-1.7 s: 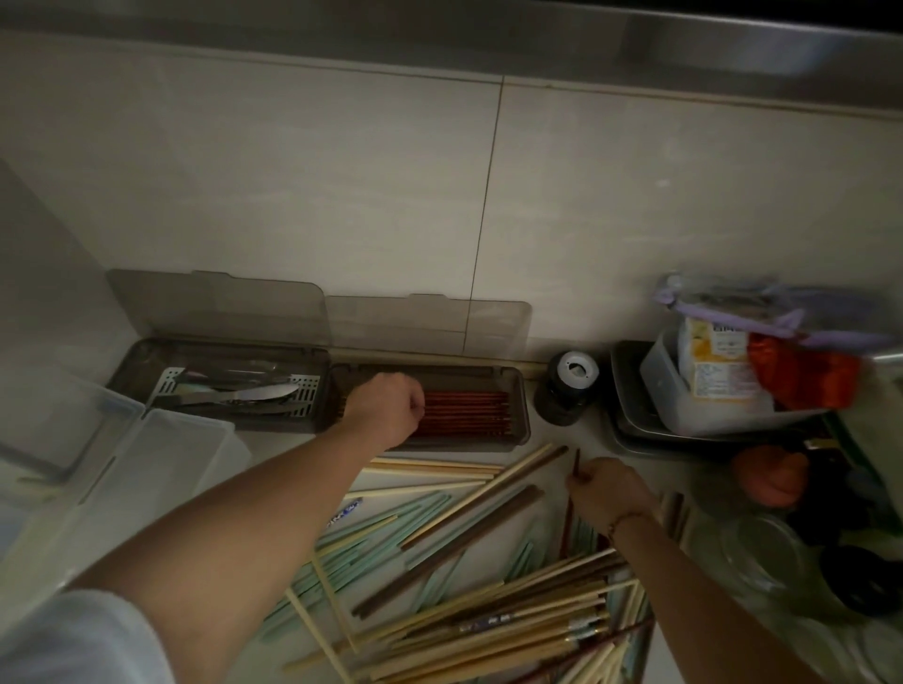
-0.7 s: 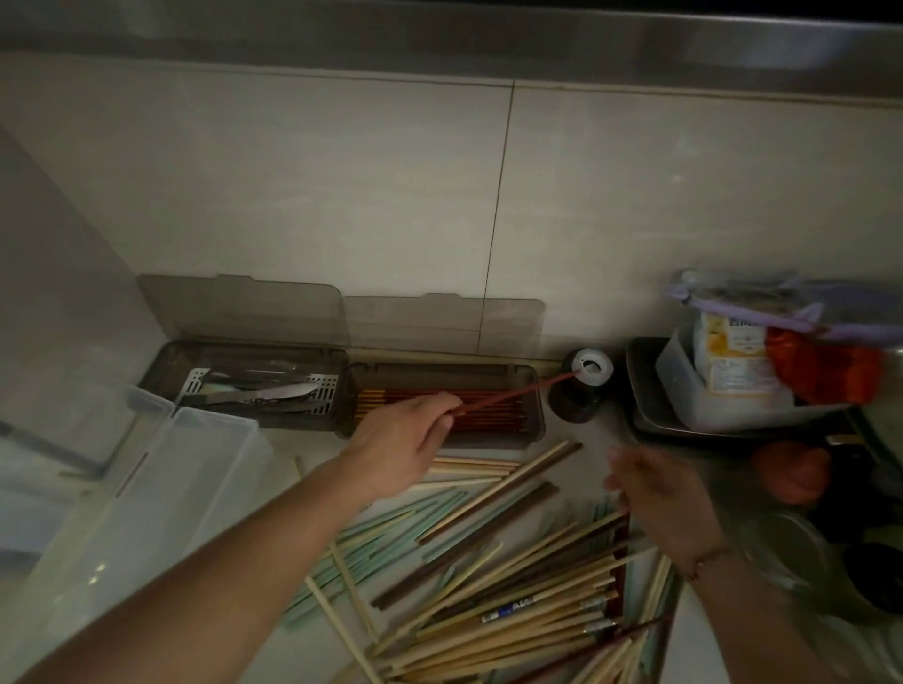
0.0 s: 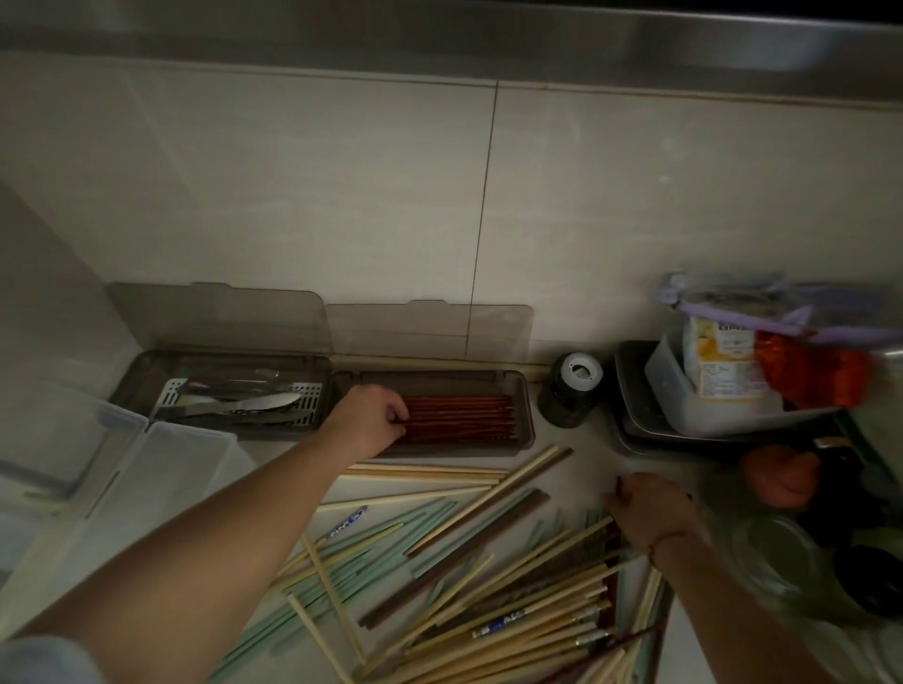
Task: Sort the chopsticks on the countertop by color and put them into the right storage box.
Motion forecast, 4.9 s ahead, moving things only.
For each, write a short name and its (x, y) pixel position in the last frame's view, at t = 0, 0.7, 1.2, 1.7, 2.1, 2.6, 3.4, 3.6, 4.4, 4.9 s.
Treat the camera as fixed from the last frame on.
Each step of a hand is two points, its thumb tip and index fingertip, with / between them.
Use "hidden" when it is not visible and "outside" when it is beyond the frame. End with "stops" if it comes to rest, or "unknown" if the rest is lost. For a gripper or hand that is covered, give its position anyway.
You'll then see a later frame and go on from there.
red chopstick with gold end: (612, 557) (616, 564) (629, 535) (552, 496) (469, 444) (438, 425) hidden hidden hidden hidden
red chopstick with gold end: hidden hidden hidden (612, 653) (612, 653) (612, 653) (612, 653) (612, 653) (627, 671) (635, 636)
bunch of wooden chopsticks: (505, 635) (519, 620) (509, 629) (501, 629) (501, 629) (501, 629) (518, 624) (506, 618) (471, 557) (469, 556)
left hand: (404, 426)/(409, 415) outside/(555, 660) outside (507, 531)/(506, 483) (416, 447)/(426, 435) (383, 428)/(396, 425) (502, 650)/(512, 631) outside outside/(471, 621) outside/(470, 621)
right hand: (604, 483)/(616, 496) (615, 470)/(634, 480) (627, 439)/(631, 433) (650, 437)/(668, 430) (567, 443)/(568, 441) (496, 417)/(495, 412) (659, 679)/(643, 664) outside (601, 614)/(600, 617) (619, 585)/(612, 599)

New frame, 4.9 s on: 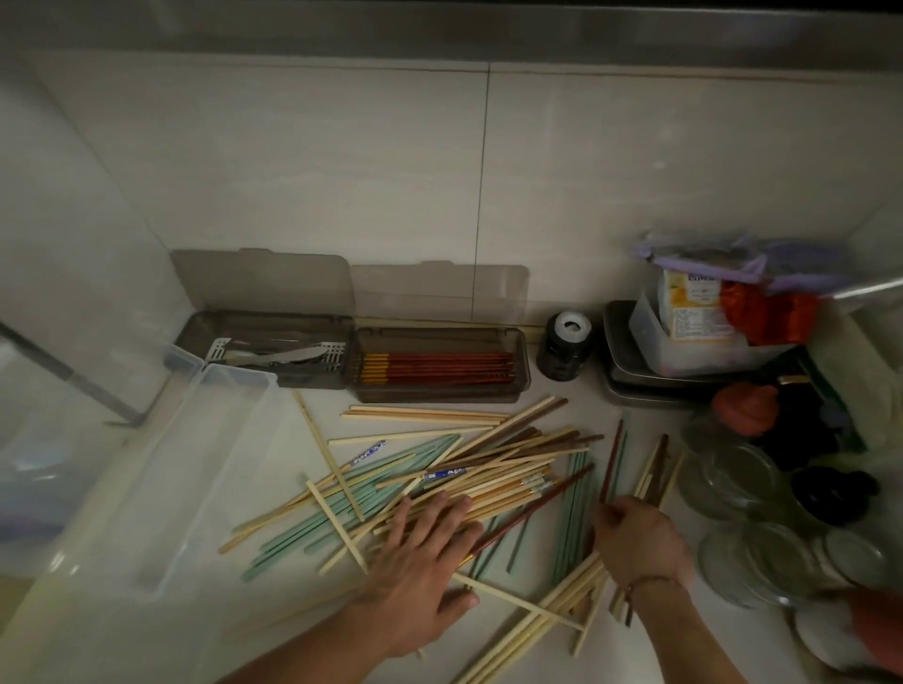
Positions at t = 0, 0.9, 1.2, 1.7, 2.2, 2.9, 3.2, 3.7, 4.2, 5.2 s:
red chopstick with gold end: (602, 511) (435, 381) (398, 359) (409, 366) (409, 366) hidden hidden hidden hidden hidden
bunch of wooden chopsticks: (473, 482) (460, 494) (460, 494) (460, 494) (460, 494) (460, 494) (460, 494) (451, 501) (445, 515) (436, 502)
left hand: (478, 600)/(472, 532) (415, 419)/(427, 415) (384, 373)/(396, 368) (362, 390)/(357, 352) (361, 407)/(366, 374) (302, 661)/outside (317, 620)/(308, 633) (350, 637)/(342, 609) (385, 507)/(388, 495) (367, 449)/(369, 433)
right hand: (600, 498)/(595, 512) (499, 394)/(531, 379) (455, 371)/(447, 363) (444, 373)/(439, 367) (446, 376)/(444, 371) (433, 653)/(445, 636) (438, 627)/(445, 609) (495, 473)/(486, 451) (504, 504)/(504, 494) (482, 458)/(451, 438)

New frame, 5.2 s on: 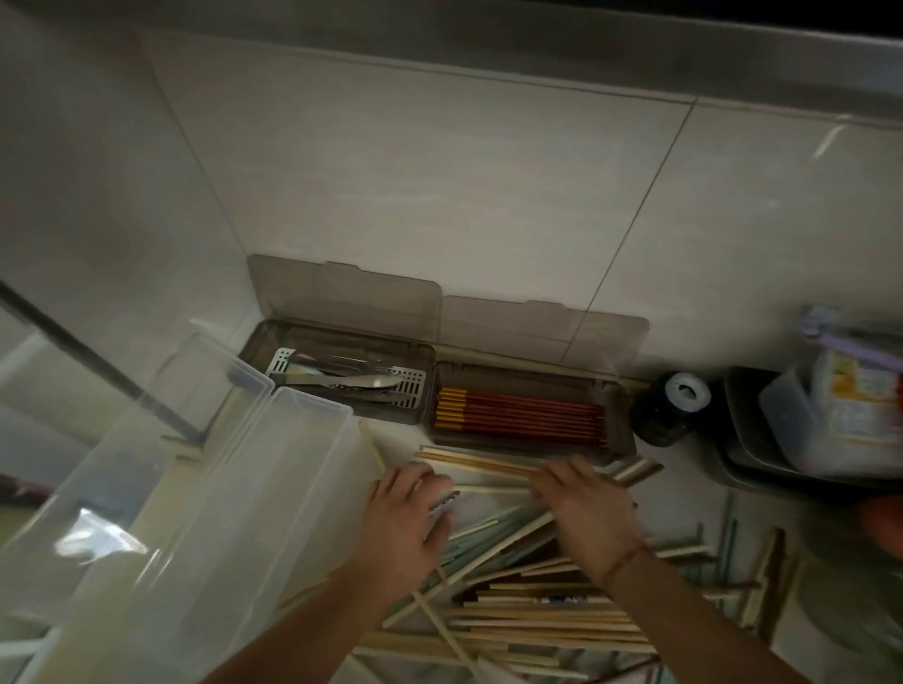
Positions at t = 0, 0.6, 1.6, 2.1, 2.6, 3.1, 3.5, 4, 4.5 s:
mint green chopstick: (494, 519) (527, 437) hidden hidden hidden hidden hidden hidden hidden
mint green chopstick: hidden hidden (516, 529) (535, 430) (511, 432) hidden hidden hidden hidden
mint green chopstick: hidden hidden hidden hidden hidden (454, 566) (483, 491) (508, 394) (488, 397)
left hand: (450, 512)/(449, 489) (432, 476)/(432, 436) (402, 574)/(397, 570) (410, 600)/(402, 593) (418, 563)/(413, 547) (446, 577)/(444, 573) (487, 492)/(490, 481) (441, 534)/(444, 518) (419, 617)/(403, 592)
right hand: (577, 537)/(543, 508) (544, 423)/(534, 424) (570, 509)/(570, 512) (571, 417)/(573, 422) (538, 421)/(536, 422) (469, 569)/(466, 561) (494, 538)/(485, 510) (540, 399)/(537, 397) (520, 390)/(520, 398)

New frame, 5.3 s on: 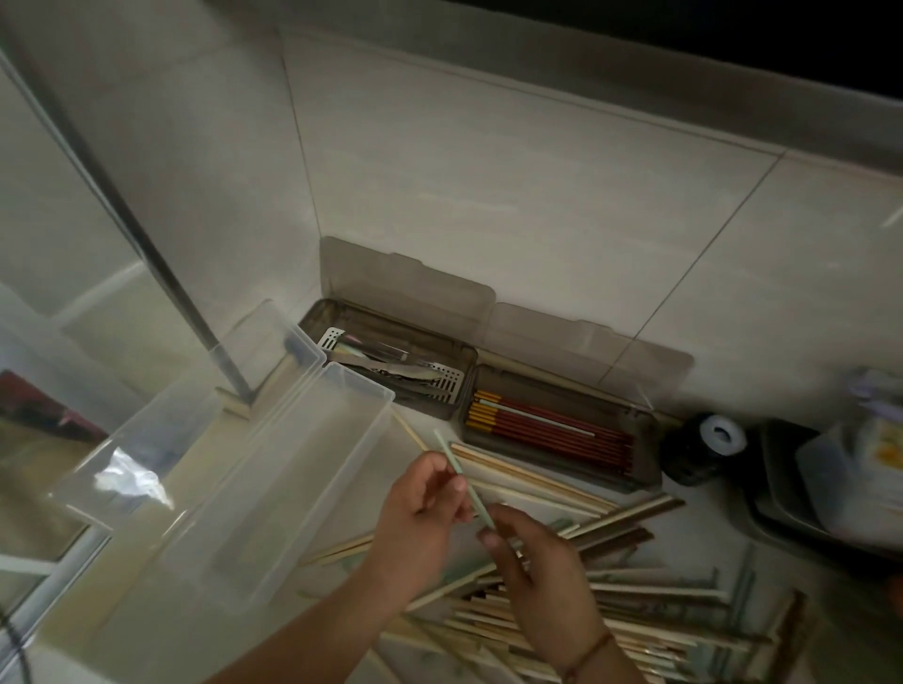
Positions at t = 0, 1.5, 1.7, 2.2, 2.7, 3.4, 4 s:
mint green chopstick: (468, 487) (538, 406) (538, 406) hidden hidden hidden hidden
mint green chopstick: hidden (476, 487) (478, 472) (539, 406) (532, 410) (541, 414) (541, 414)
mint green chopstick: hidden hidden hidden hidden hidden (504, 558) (541, 537)
left hand: (458, 477)/(459, 492) (457, 510)/(459, 512) (470, 466)/(475, 481) (496, 483)/(491, 436) (481, 521)/(488, 484) (467, 590)/(460, 584) (495, 497)/(493, 464)
right hand: (485, 533)/(477, 510) (514, 490)/(506, 478) (480, 534)/(476, 496) (575, 427)/(575, 425) (564, 416)/(566, 416) (547, 569)/(541, 557) (603, 532)/(596, 535)

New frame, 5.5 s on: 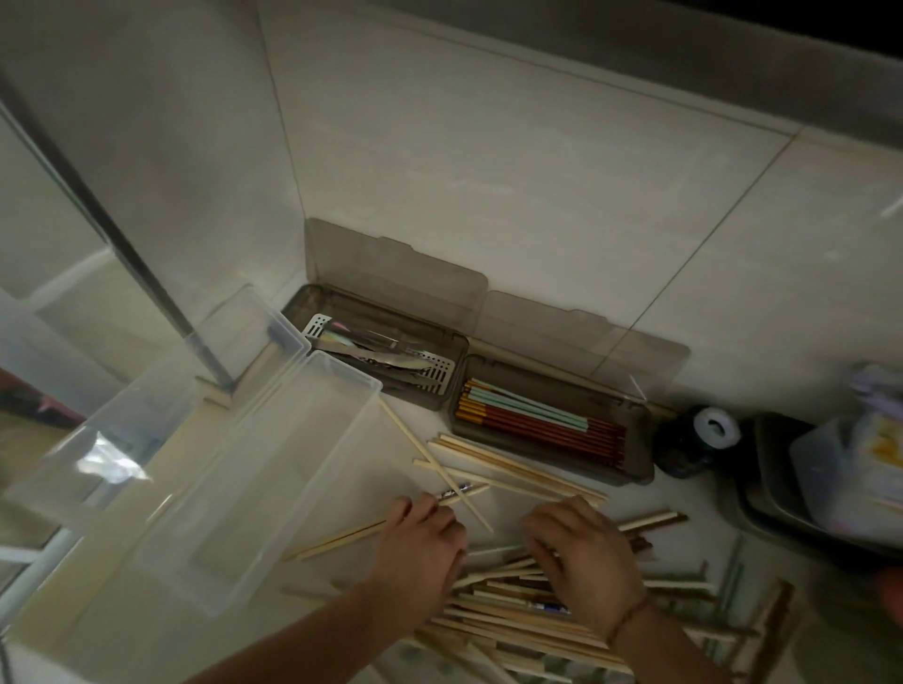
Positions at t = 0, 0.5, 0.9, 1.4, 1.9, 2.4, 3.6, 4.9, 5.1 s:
mint green chopstick: (497, 550) (547, 427) (511, 403) (527, 411) hidden hidden hidden hidden hidden
mint green chopstick: hidden hidden hidden hidden hidden (521, 551) (529, 410) hidden hidden
left hand: (467, 549)/(461, 538) (489, 468)/(479, 419) (474, 484)/(476, 421) (483, 547)/(485, 513) (473, 590)/(468, 585) (436, 581)/(438, 574) (424, 565)/(418, 563) (469, 579)/(477, 555) (473, 642)/(480, 611)
right hand: (529, 543)/(520, 534) (575, 432)/(571, 432) (526, 402)/(523, 400) (564, 462)/(557, 464) (623, 592)/(607, 571) (626, 601)/(608, 580) (530, 461)/(522, 455) (569, 424)/(568, 425) (593, 495)/(592, 491)

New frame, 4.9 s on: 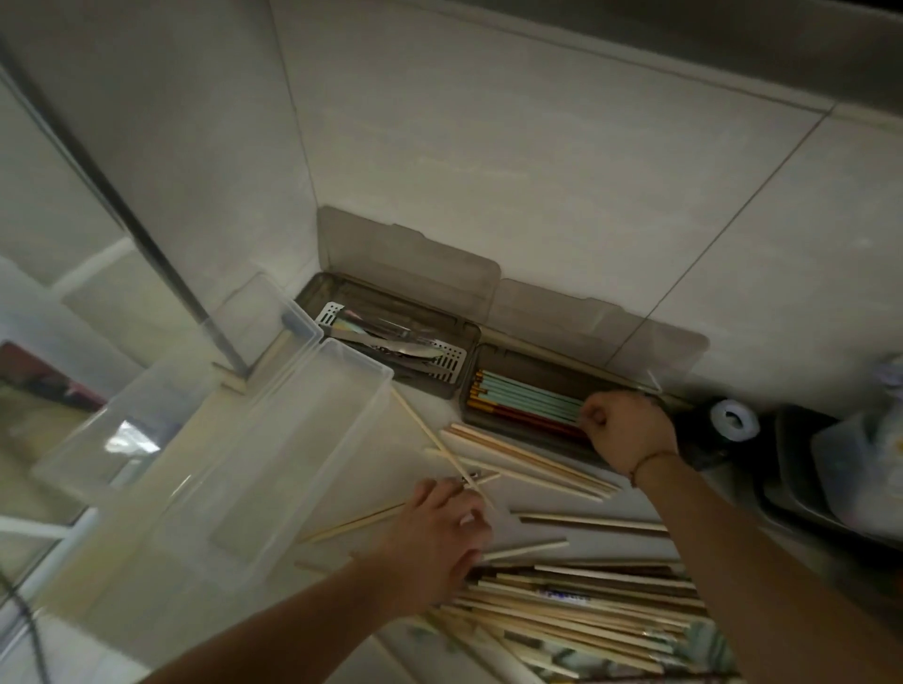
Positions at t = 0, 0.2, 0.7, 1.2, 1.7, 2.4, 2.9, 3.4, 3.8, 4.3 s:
mint green chopstick: hidden hidden hidden hidden (502, 599) (551, 575) (547, 421) (530, 416) (544, 418) (544, 418)
bunch of wooden chopsticks: (567, 613) (567, 613) (567, 613) (565, 600) (588, 552) (585, 542) stops
left hand: (478, 565)/(486, 542) (482, 626)/(488, 597) (465, 638)/(484, 610) (455, 673)/(481, 654) outside/(473, 677) (443, 654)/(466, 631) (501, 457)/(493, 398) (515, 556)/(521, 514) (525, 640)/(512, 625) (528, 676)/(509, 642)
right hand: (581, 414)/(580, 415) (604, 486)/(603, 481) outside (553, 672)/(548, 650) (563, 609)/(555, 589) (621, 587)/(611, 581) (593, 415)/(587, 415) (562, 413)/(567, 415) (575, 574)/(572, 576) (583, 626)/(580, 628)

